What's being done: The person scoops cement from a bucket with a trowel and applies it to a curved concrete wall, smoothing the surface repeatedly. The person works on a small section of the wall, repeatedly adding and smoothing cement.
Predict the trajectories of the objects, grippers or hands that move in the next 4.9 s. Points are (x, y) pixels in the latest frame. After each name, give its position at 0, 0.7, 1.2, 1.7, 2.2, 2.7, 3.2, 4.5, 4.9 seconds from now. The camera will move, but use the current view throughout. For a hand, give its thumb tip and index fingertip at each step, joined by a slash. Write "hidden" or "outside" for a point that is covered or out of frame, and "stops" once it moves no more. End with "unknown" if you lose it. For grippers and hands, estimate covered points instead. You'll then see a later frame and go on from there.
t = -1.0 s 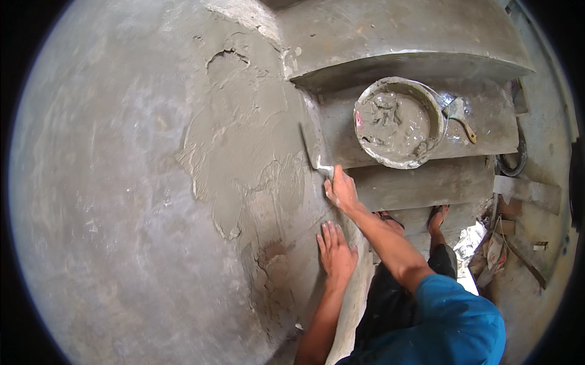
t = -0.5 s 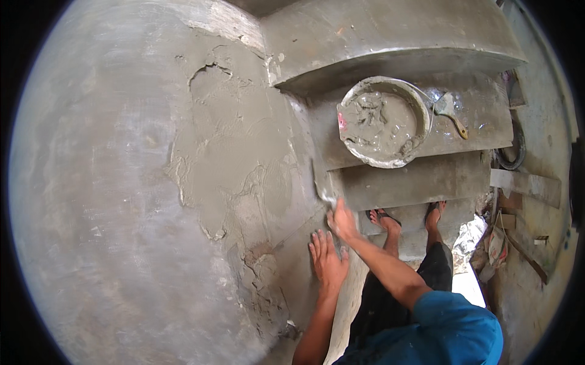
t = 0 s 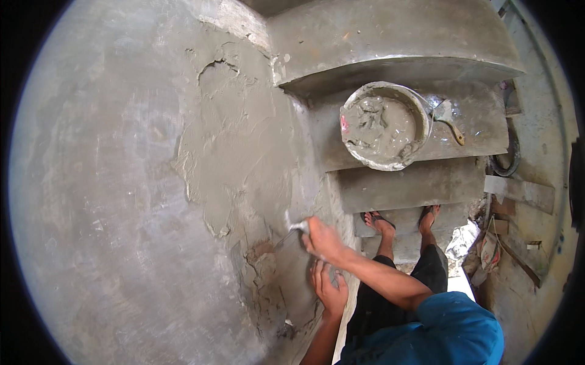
metal plastering trowel: (292, 220) (385, 155) (401, 114) (387, 129) (397, 143) (284, 122) (246, 120) (262, 106) (269, 173)
left hand: (338, 274)/(329, 262) (349, 190)/(338, 182) (347, 126)/(344, 129) (352, 124)/(349, 125) (351, 128)/(345, 126) (335, 238)/(329, 230) (339, 247)/(335, 238) (321, 229)/(316, 218) (338, 231)/(332, 223)
right hand: (305, 231)/(310, 219) (402, 192)/(412, 177) (419, 132)/(426, 130) (404, 138)/(411, 134) (411, 157)/(415, 152) (301, 157)/(315, 139) (258, 150)/(273, 132) (271, 128)/(283, 119) (292, 224)/(305, 201)

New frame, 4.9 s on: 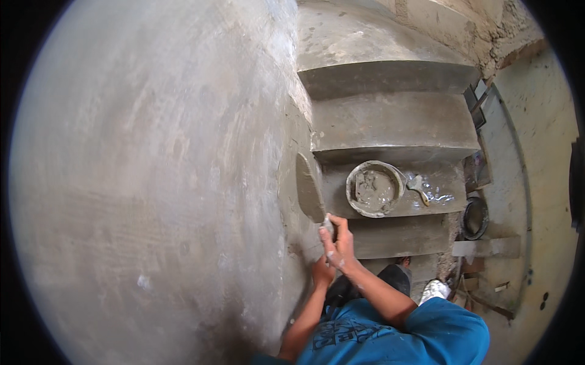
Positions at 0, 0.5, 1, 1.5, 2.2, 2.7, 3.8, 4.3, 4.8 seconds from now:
metal plastering trowel: (314, 198) (404, 218) (378, 196) (371, 195) (315, 175) (302, 172) (291, 179) (299, 184) (308, 172)
left hand: (334, 257)/(330, 253) (351, 216)/(344, 213) (353, 192)/(351, 187) (355, 200)/(353, 190) (295, 216)/(281, 193) (273, 142)/(261, 118) unknown
right hand: (322, 229)/(330, 218) (413, 238)/(417, 232) (385, 212)/(387, 210) (379, 215)/(381, 208) (327, 201)/(330, 189) (310, 198)/(316, 187) (295, 204)/(299, 187) (298, 207)/(306, 195) (307, 193)/(315, 181)

